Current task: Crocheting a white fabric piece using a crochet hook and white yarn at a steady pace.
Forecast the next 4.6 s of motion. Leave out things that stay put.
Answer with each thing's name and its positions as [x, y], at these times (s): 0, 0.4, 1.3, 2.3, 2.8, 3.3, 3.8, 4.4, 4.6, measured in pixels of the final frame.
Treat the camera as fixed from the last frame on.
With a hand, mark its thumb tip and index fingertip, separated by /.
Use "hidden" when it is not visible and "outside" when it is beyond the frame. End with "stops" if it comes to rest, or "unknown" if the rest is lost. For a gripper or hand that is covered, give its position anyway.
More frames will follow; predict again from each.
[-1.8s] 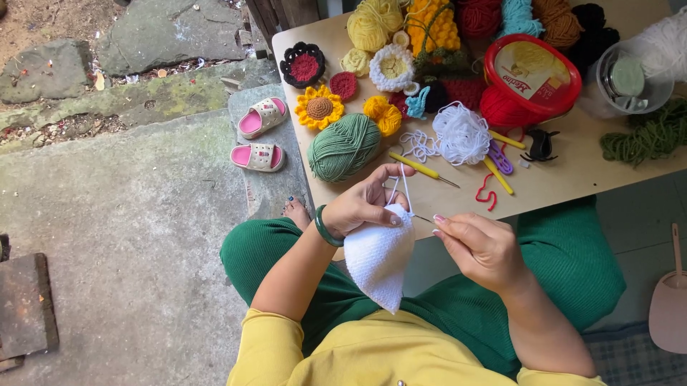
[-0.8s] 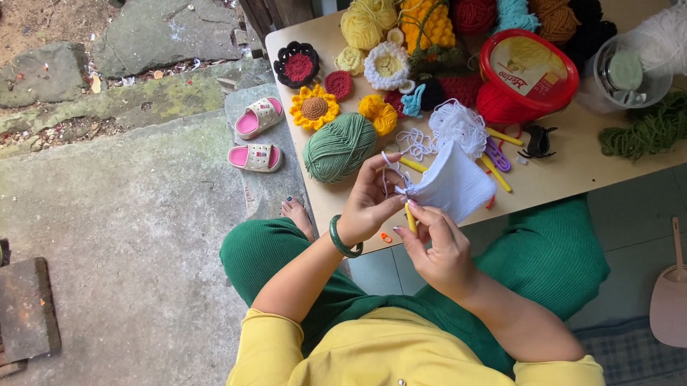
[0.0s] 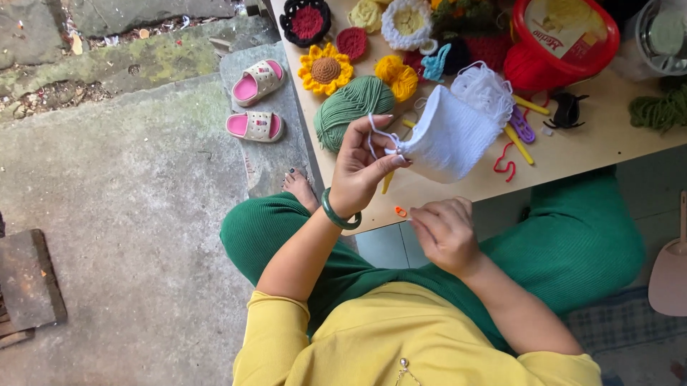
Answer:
white crocheted fabric piece: [449, 137] [440, 135] [444, 124] [432, 115] [433, 115] [444, 123] [445, 132] stops
yellow-handled crochet hook: [388, 181] [385, 180] hidden hidden hidden hidden hidden [356, 161] [356, 162]
orange stitch marker: [400, 211] [398, 214] [422, 155] [420, 144] [424, 148] [420, 164] [417, 169] [414, 178] [416, 178]
left hand: [399, 156]/[384, 115] [397, 156]/[385, 122] [414, 167]/[414, 157] [409, 162]/[413, 157] [411, 161]/[415, 158] [398, 164]/[389, 161] [403, 177]/[400, 179] [399, 180]/[402, 188] [399, 182]/[403, 190]
right hand: [410, 216]/[411, 211] [404, 221]/[404, 212] [425, 159]/[434, 160] [429, 147]/[425, 145] [430, 150]/[427, 150] [426, 168]/[421, 174] [423, 174]/[419, 178] [424, 183]/[419, 187] [424, 184]/[420, 187]

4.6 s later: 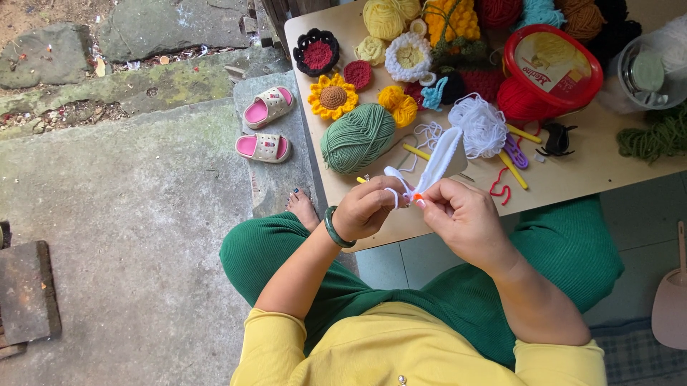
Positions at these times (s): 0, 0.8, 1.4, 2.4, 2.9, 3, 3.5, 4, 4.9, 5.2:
white crocheted fabric piece: [442, 158] [434, 149] [427, 155] [439, 151] [439, 143] [436, 142] [434, 143] [436, 142] [430, 142] [427, 201]
yellow-handled crochet hook: [362, 180] [356, 178] [353, 176] [356, 179] [356, 186] [357, 185] [358, 181] [390, 180] [446, 177] [460, 187]
orange stitch marker: [418, 197] [416, 186] [415, 191] [421, 187] [431, 178] [431, 176] [429, 178] [430, 172] [427, 155] [444, 169]
left hand: [402, 200]/[405, 208] [399, 193]/[402, 201] [399, 192]/[404, 198] [407, 191]/[413, 190] [410, 187]/[421, 181] [412, 186]/[422, 179] [410, 185]/[423, 182] [413, 182]/[420, 174] [410, 171]/[423, 161] [417, 169]/[431, 167]
right hand: [425, 203]/[421, 206] [418, 189]/[411, 193] [425, 193]/[426, 191] [433, 185]/[428, 189] [442, 176]/[433, 181] [441, 176]/[433, 181] [439, 175]/[429, 181] [440, 171]/[432, 177] [440, 174]/[444, 165] [431, 194]/[439, 175]

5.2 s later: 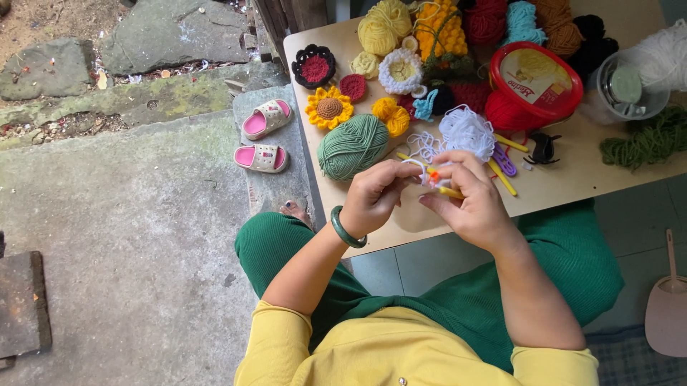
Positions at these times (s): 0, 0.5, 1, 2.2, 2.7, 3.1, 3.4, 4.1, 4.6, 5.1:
white crocheted fabric piece: [418, 206] [431, 249] [433, 261] [432, 256] [407, 230] [408, 228] [408, 228] [411, 217] [409, 225] [414, 218]
yellow-handled crochet hook: [450, 192] [451, 211] [444, 221] [446, 214] [439, 209] [440, 209] [439, 207] [449, 210] hidden hidden
orange stitch marker: [434, 175] [426, 195] [422, 214] hidden hidden [420, 198] [416, 197] [418, 188] [419, 194] [421, 187]
left hand: [408, 174]/[421, 172] [380, 162]/[396, 155] [395, 205]/[398, 165] [418, 225]/[430, 189] [409, 205]/[419, 177] [410, 204]/[423, 178] [408, 204]/[422, 180] [413, 203]/[418, 184] stops
right hand: [422, 199]/[430, 181] [431, 222]/[423, 189] [426, 234]/[423, 215] [433, 226]/[434, 207] [437, 213]/[430, 195] [431, 209]/[422, 193] [430, 208]/[419, 195] [437, 205]/[419, 196] [445, 214]/[423, 205] [445, 213]/[424, 201]

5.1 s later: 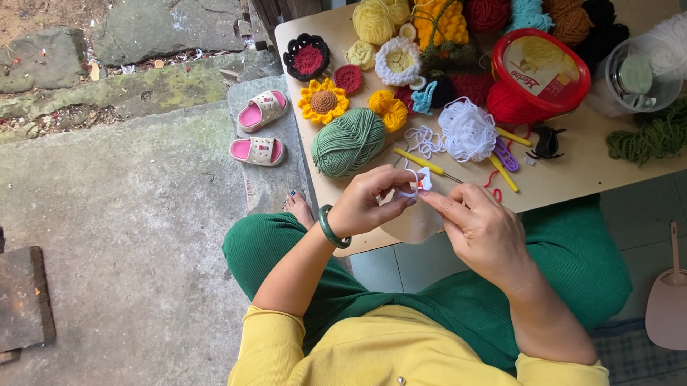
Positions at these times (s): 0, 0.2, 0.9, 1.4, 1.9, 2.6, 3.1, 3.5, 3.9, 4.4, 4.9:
white crocheted fabric piece: [412, 217] [415, 216] [430, 189] [433, 188] [433, 173] [416, 199] [408, 208] [410, 217] [413, 217] [410, 225] [403, 220]
yellow-handled crochet hook: hidden hidden [452, 208] [453, 209] [450, 204] [446, 197] [451, 203] [454, 207] [446, 214] [442, 195] [442, 189]
orange stitch marker: [420, 184] [421, 185] [428, 184] [429, 186] [426, 176] [427, 169] [418, 172] [421, 174] [424, 176] stops
left hand: [413, 201]/[417, 179] [414, 198]/[421, 179] [410, 199]/[425, 192] [414, 200]/[428, 194] [416, 195]/[423, 187] [423, 186]/[418, 155] [415, 187]/[415, 160] [421, 195]/[426, 170] [432, 199]/[435, 169] [426, 196]/[429, 162] [421, 195]/[422, 161]
right hand: [444, 211]/[423, 199] [447, 213]/[424, 199] [442, 216]/[424, 203] [441, 215]/[425, 204] [437, 202]/[425, 192] [435, 192]/[432, 176] [440, 198]/[425, 184] [443, 202]/[425, 184] [443, 198]/[433, 177] [442, 196]/[432, 175] [446, 197]/[443, 186]

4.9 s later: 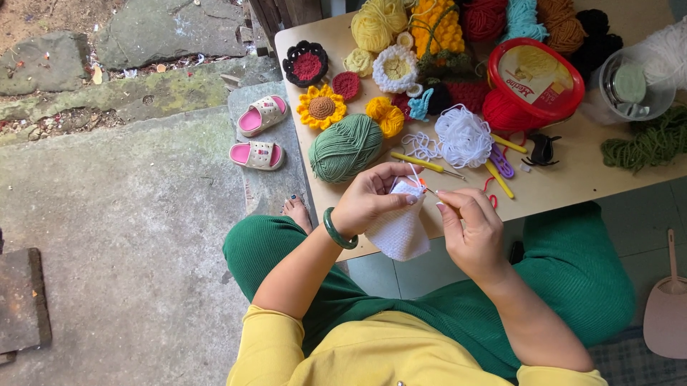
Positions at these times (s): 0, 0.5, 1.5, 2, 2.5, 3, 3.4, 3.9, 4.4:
white crocheted fabric piece: [399, 225] [391, 226] [385, 234] [408, 229] [413, 232] [413, 237] [409, 234] [413, 230] [404, 227]
yellow-handled crochet hook: [438, 195] [435, 197] [436, 206] [438, 208] [435, 207] [435, 204] [433, 207] [454, 224] [438, 212]
orange stitch marker: [422, 182] [421, 186] [422, 199] [422, 190] hidden hidden hidden hidden hidden
left hand: [417, 200]/[419, 167] [413, 202]/[417, 171] [405, 207]/[416, 184] [422, 211]/[427, 182] [423, 214]/[430, 168] [415, 205]/[427, 172] [411, 204]/[428, 177] stops
right hand: [441, 202]/[439, 192] [443, 206]/[438, 202] [448, 212]/[444, 211] [438, 208]/[423, 196] [437, 208]/[421, 193] [441, 207]/[425, 192] [436, 211]/[420, 198] stops

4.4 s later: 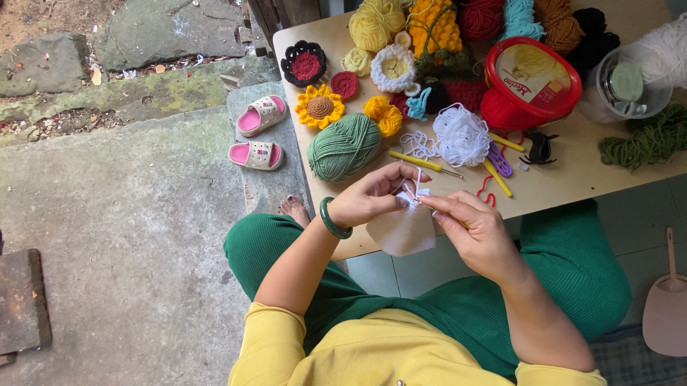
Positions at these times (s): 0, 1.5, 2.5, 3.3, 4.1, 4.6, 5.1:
white crocheted fabric piece: [403, 225] [405, 213] [418, 230] [397, 230] [408, 225] [400, 214] [397, 228]
yellow-handled crochet hook: [436, 210] [445, 206] [460, 208] [445, 215] [466, 204] [454, 190] [435, 206]
left hand: [408, 203]/[428, 176] [409, 201]/[420, 157] [414, 204]/[415, 139] [421, 210]/[420, 152] [415, 200]/[418, 152] [414, 192]/[407, 143] [403, 183]/[408, 146]
right hand: [436, 212]/[418, 198] [420, 205]/[417, 183] [434, 208]/[435, 209] [429, 199]/[426, 196] [447, 187]/[437, 186] [454, 196]/[454, 181] [435, 212]/[426, 180]

